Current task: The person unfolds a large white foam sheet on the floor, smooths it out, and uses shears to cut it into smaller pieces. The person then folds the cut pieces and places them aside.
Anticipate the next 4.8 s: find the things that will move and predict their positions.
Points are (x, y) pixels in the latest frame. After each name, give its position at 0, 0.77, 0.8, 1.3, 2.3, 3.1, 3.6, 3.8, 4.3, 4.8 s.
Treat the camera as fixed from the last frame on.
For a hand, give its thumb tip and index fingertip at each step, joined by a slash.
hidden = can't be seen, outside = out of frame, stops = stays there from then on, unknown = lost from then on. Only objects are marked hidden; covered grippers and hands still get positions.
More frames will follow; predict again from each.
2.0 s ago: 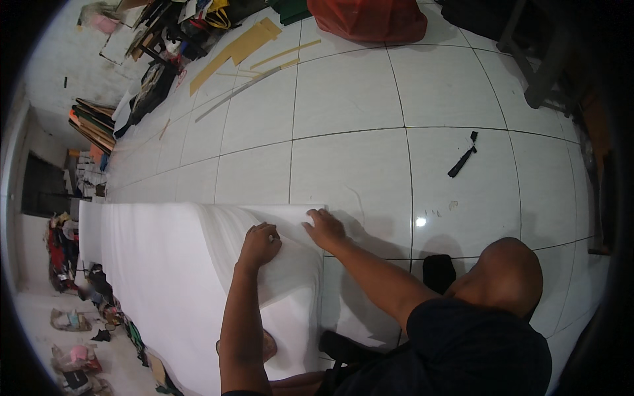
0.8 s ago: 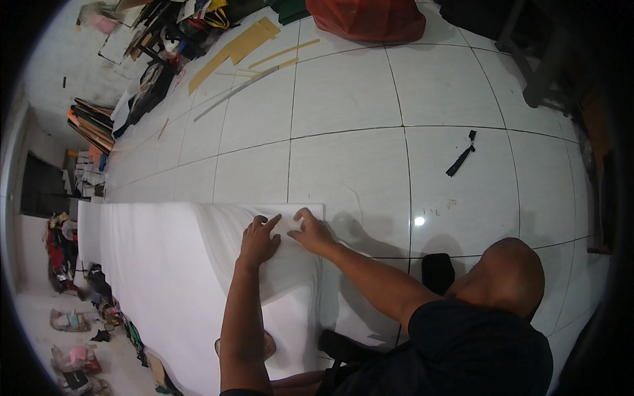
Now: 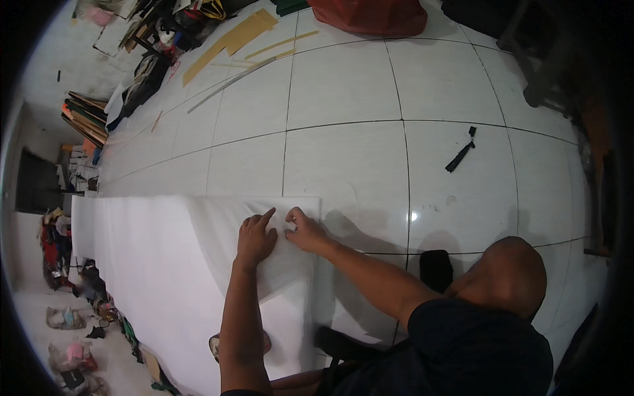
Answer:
large white foam sheet: (142, 267) (141, 274) (143, 268) (144, 262) (143, 264) (139, 270) (150, 259) (148, 250) (170, 278) (170, 278)
left hand: (274, 229)/(273, 221) (280, 233)/(278, 228) (281, 232)/(279, 228) (278, 232)/(278, 226) (276, 235)/(276, 226) (260, 213)/(252, 198) (258, 234)/(236, 241) (268, 233)/(250, 238) (244, 366)/(243, 354) (255, 382)/(265, 382)
right hand: (286, 232)/(292, 220) (291, 233)/(294, 223) (286, 234)/(290, 223) (310, 219)/(313, 217) (310, 220)/(314, 215) (304, 216)/(306, 208) (317, 184)/(318, 199) (331, 192)/(335, 203) (503, 193)/(514, 208) outside

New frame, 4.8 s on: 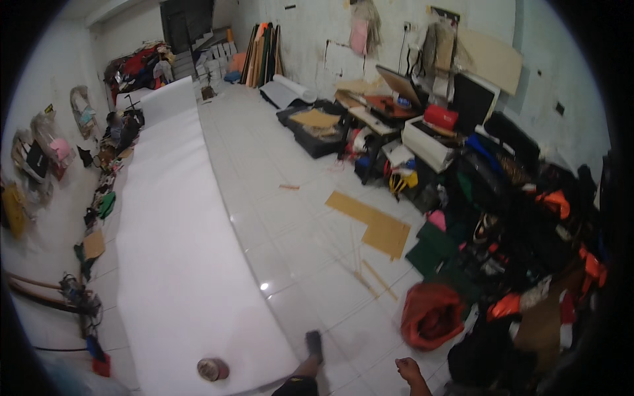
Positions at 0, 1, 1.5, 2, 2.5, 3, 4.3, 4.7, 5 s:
large white foam sheet: (178, 223) (178, 223) (178, 223) (178, 223) (178, 223) (178, 223) (178, 223) (178, 223) (190, 115)
left hand: outside (257, 269)/(255, 282) (222, 139)/(218, 145) (239, 161)/(237, 170) (208, 103)/(205, 107) (216, 114)/(216, 117) (213, 92)/(213, 96) (202, 113)/(205, 117) (202, 116)/(206, 121)
right hand: (396, 360)/(399, 364) (383, 168)/(384, 173) (321, 169)/(325, 177) (289, 100)/(290, 102) (270, 107)/(272, 109) (256, 84)/(258, 86) (218, 83)/(218, 85) (203, 107)/(207, 108) (196, 107)/(196, 110)

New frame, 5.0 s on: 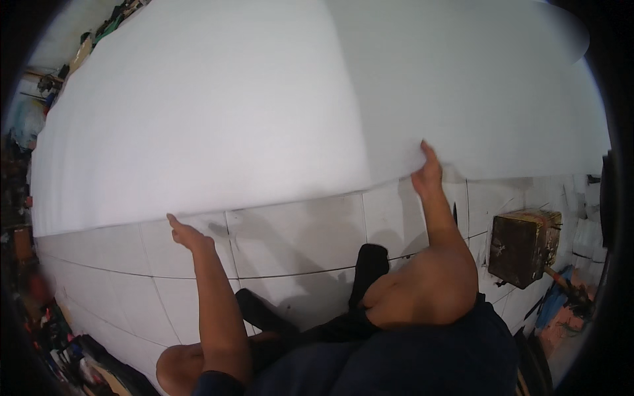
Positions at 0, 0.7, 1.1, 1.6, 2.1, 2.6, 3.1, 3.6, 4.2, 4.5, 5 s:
large white foam sheet: (248, 109) (176, 114) (169, 111) (192, 104) (197, 105) (153, 126) (165, 114) (233, 91) (265, 94) (263, 89) (257, 81)
large black-handled shears: (455, 215) (455, 215) (455, 215) (455, 215) (455, 215) (455, 215) (455, 215) (452, 236) (391, 220) (401, 203) (371, 198)
left hand: (169, 211)/(175, 223) (196, 185)/(180, 211) (198, 182)/(186, 210) (194, 185)/(174, 217) (257, 178)/(222, 158) (322, 195)/(310, 153) (331, 194)/(315, 156) (323, 193)/(317, 161) (329, 177)/(314, 147) stops
right hand: (425, 140)/(414, 139) (437, 141)/(428, 138) (426, 151)/(421, 154) (375, 179)/(391, 191) (327, 159)/(323, 138) (364, 143)/(367, 126) (424, 218)/(430, 214) (436, 265)/(444, 257) (377, 274)/(372, 275) (394, 232)/(389, 251) (359, 225)/(365, 240)

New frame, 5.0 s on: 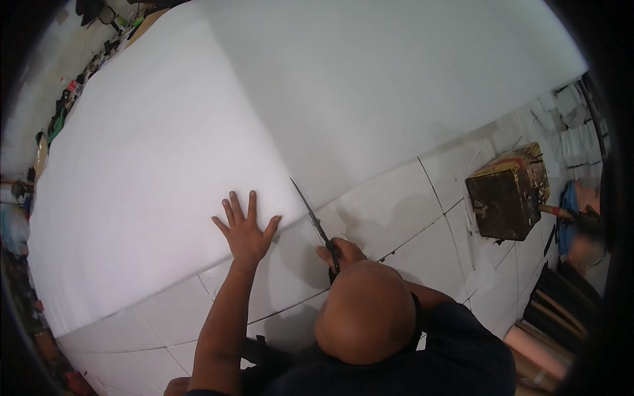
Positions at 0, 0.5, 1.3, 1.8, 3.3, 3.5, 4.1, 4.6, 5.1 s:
large white foam sheet: (178, 153) (167, 157) hidden hidden (156, 111) (162, 105) (172, 109) (171, 107) (167, 105)
large black-handled shears: (317, 223) (306, 198) (273, 142) (262, 113) (215, 39) (212, 32) (215, 39) (217, 32) (212, 19)
right hand: (317, 250)/(331, 261) (302, 223)/(318, 235) (267, 162)/(287, 184) (253, 133)/(275, 153) (243, 85)/(251, 112) (242, 87)/(258, 109) (239, 112)/(260, 115) (237, 103)/(252, 106) (231, 84)/(249, 96)

